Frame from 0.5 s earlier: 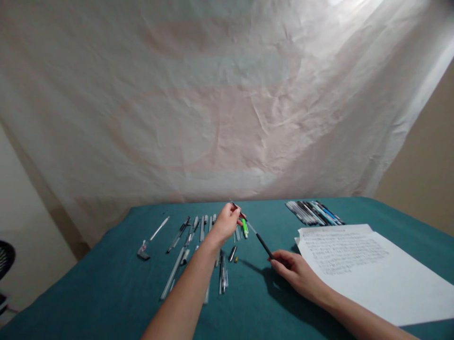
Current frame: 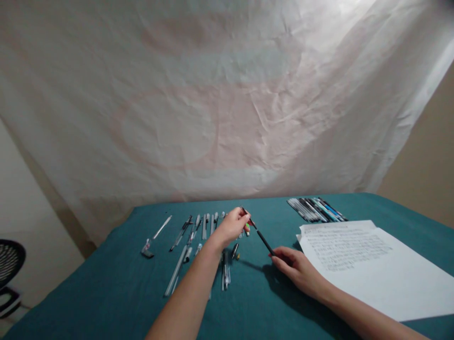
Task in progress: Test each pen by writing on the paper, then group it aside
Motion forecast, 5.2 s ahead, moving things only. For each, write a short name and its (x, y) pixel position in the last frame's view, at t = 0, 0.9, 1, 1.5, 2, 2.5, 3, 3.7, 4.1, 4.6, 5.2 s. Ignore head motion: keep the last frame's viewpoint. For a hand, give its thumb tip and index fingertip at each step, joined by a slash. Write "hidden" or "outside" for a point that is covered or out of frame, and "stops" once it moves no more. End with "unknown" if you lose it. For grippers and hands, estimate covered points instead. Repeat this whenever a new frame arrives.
small gold pen tip: (238, 256) hidden hidden hidden (260, 225) (264, 227) (266, 227) (265, 227) (263, 226) stops
right hand: (274, 259)/(270, 263) (274, 258)/(270, 261) (274, 257)/(271, 261) (275, 257)/(271, 259) (275, 257)/(271, 258) (276, 254)/(275, 255) (278, 251)/(280, 261) (278, 248)/(279, 260) (275, 254)/(277, 251) stops

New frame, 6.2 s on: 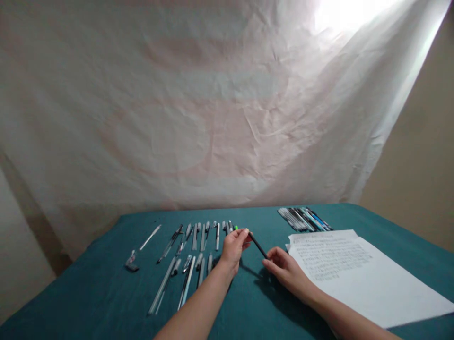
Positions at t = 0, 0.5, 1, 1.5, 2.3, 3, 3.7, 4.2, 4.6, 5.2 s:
black pen: (260, 248) (262, 248) (315, 236) (371, 263) (375, 267) (375, 268) (381, 267) (371, 270) (374, 265) (374, 265)
small gold pen tip: (250, 234) (250, 234) (286, 222) (336, 261) (344, 271) (343, 272) (345, 268) (334, 261) (344, 271) (345, 271)
left hand: (248, 231)/(249, 232) (249, 231)/(250, 233) (289, 260)/(291, 254) (312, 312)/(316, 285) unknown
right hand: (265, 259)/(267, 263) (268, 260)/(267, 253) (302, 228)/(288, 225) (345, 261)/(346, 264) (350, 264)/(356, 274) (350, 266)/(355, 276) (354, 262)/(359, 273) (346, 266)/(345, 266) (353, 264)/(360, 276) (355, 267)/(358, 275)

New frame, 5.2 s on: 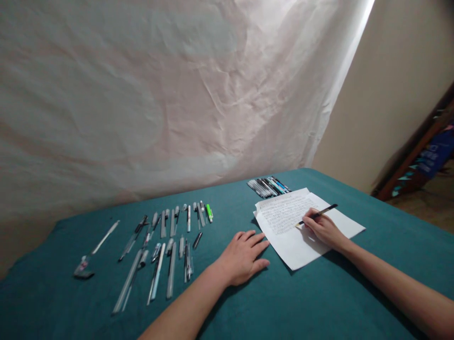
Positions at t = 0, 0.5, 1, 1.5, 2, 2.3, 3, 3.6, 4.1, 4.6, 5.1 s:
black pen: (318, 214) (322, 215) (285, 225) (246, 251) (247, 246) (249, 245) (247, 253) (235, 232) (242, 196) (252, 193) (249, 194)
small gold pen tip: (298, 224) (300, 223) (262, 227) (227, 231) (229, 225) hidden hidden hidden hidden hidden hidden
dark pen cap with clip: (197, 240) (197, 240) (205, 228) (214, 215) (218, 218) (225, 221) (231, 231) (223, 225) (230, 191) (245, 189) (242, 189)
left hand: (271, 265)/(274, 244) (265, 261)/(265, 242) (201, 243)/(203, 239) (223, 218)/(225, 213) (229, 217)/(229, 214) (234, 217)/(235, 218) (234, 220)/(236, 222) (218, 217)/(220, 217) (219, 218)/(219, 216) (222, 217)/(223, 217) (218, 217)/(226, 226)
right hand: (305, 219)/(307, 225) (306, 218)/(310, 224) (273, 230)/(273, 229) (246, 251)/(236, 248) (247, 247)/(237, 242) (247, 244)/(239, 241) (246, 246)/(237, 245) (248, 235)/(243, 230) (254, 203)/(256, 205) (258, 197)/(262, 195) (217, 211)/(213, 209)

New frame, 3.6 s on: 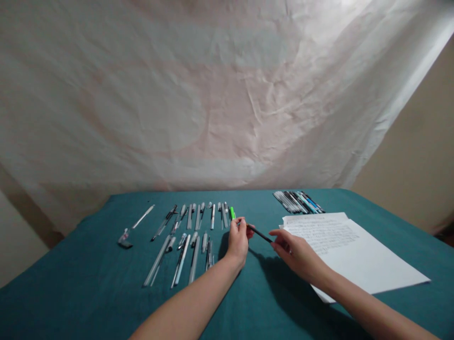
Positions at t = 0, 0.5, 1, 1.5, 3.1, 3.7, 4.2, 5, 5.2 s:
black pen: (265, 238) (272, 203) (281, 203) stops
dark pen cap with clip: (252, 229) (260, 196) (274, 197) stops
green pen barrel: (233, 213) (233, 213) (233, 213) (233, 213) hidden (272, 250) (263, 229) (276, 259) (276, 259)
thin dark ink refill: hidden hidden hidden hidden (251, 219) (254, 219) (254, 219) (256, 225) (258, 231)
left hand: (244, 220)/(245, 219) (245, 220)/(244, 219) (249, 221)/(248, 220) (246, 219)/(252, 230) (247, 221)/(253, 231) (250, 230)/(254, 222) (253, 237)/(257, 229) (247, 228)/(252, 226) (249, 228)/(254, 226)
right hand: (275, 245)/(269, 239) (282, 213)/(284, 216) (286, 208)/(289, 207) (242, 214)/(238, 210) (252, 239)/(245, 238) (259, 230)/(255, 224) (265, 232)/(259, 224) (261, 232)/(263, 234) (263, 235)/(265, 238)

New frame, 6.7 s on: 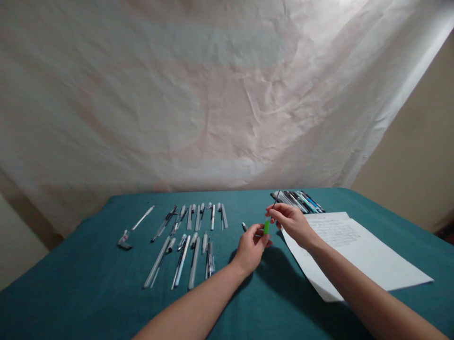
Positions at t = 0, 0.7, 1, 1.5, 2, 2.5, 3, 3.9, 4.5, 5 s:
green pen barrel: (267, 228) (257, 222) (240, 216) (244, 218) (243, 218) (252, 220) (256, 222) (257, 222) (257, 223) (248, 220)
thin dark ink refill: (275, 203) (251, 208) (234, 203) (242, 203) (243, 203) (256, 207) (264, 208) (263, 211) (260, 212) (248, 205)
clear and gray pen end piece: (244, 227) (244, 227) (244, 227) (244, 227) (244, 227) (244, 227) (244, 227) (244, 227) (244, 227) (254, 215)
left hand: (270, 235)/(269, 229) (261, 228)/(260, 224) (244, 221)/(245, 218) (246, 221)/(246, 218) (246, 220)/(248, 219) (254, 224)/(257, 220) (258, 227)/(261, 222) (259, 227)/(261, 222) (258, 227)/(261, 225) (252, 224)/(253, 221)
right hand: (271, 210)/(267, 211) (274, 207)/(267, 215) (259, 227)/(256, 228) (248, 227)/(248, 229) (250, 234)/(250, 234) (271, 196)/(268, 195) (276, 191)/(274, 190) (271, 199)/(268, 197) (262, 208)/(260, 203) (252, 221)/(251, 222)

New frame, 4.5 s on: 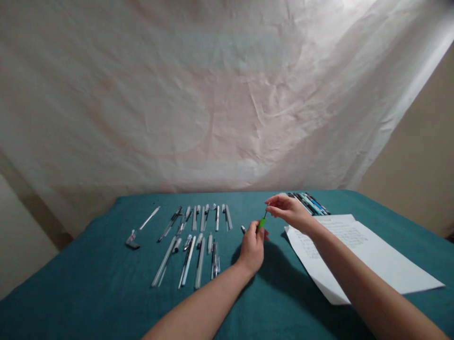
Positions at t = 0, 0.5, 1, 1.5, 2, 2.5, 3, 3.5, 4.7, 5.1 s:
thin dark ink refill: (265, 213) (253, 206) (252, 206) (262, 209) (265, 210) hidden hidden hidden hidden hidden
clear and gray pen end piece: (243, 230) (253, 219) (265, 206) (279, 192) (279, 191) (270, 204) (271, 209) (274, 212) (276, 218) (277, 216)
left hand: (263, 228)/(266, 226) (257, 225)/(258, 222) (256, 224)/(257, 221) (262, 227)/(264, 225) (264, 228)/(265, 224) (265, 228)/(267, 225) (265, 229)/(268, 225) (269, 231)/(276, 233) (269, 232)/(271, 225) (269, 232)/(271, 225)
right hand: (267, 209)/(265, 205) (257, 222)/(255, 223) (255, 239)/(256, 240) (278, 197)/(274, 194) (279, 195)/(275, 192) (269, 212)/(267, 211) (268, 214)/(269, 214) (274, 216)/(272, 216) (274, 214)/(279, 221) (277, 219)/(272, 215)

